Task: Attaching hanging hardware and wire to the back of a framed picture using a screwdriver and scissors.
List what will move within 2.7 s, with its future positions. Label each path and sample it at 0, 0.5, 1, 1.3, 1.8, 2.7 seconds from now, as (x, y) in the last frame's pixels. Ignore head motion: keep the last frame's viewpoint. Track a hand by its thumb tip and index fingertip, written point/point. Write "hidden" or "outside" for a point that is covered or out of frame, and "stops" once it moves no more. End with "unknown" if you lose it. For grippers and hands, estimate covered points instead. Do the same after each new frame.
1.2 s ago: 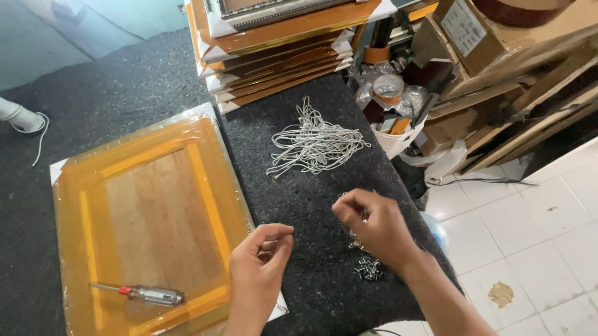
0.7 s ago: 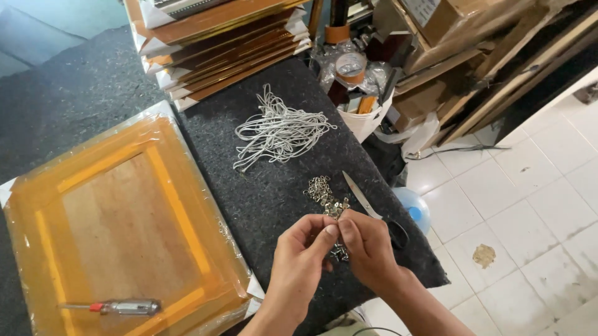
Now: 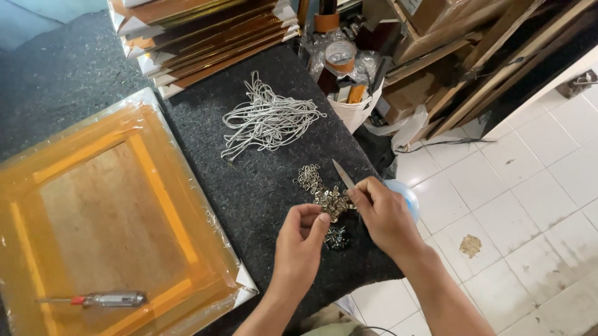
screwdriver with clear handle and red collar: (97, 300) (97, 300) (97, 300) (97, 300) (87, 299) (217, 228)
left hand: (324, 216)/(324, 214) (226, 254)/(230, 248) (150, 259)/(201, 298) (83, 330)/outside outside outside
right hand: (350, 192)/(358, 205) (337, 193)/(348, 197) (245, 212)/(240, 191) (122, 294)/(117, 276) (73, 320)/(74, 306) (178, 269)/(198, 235)

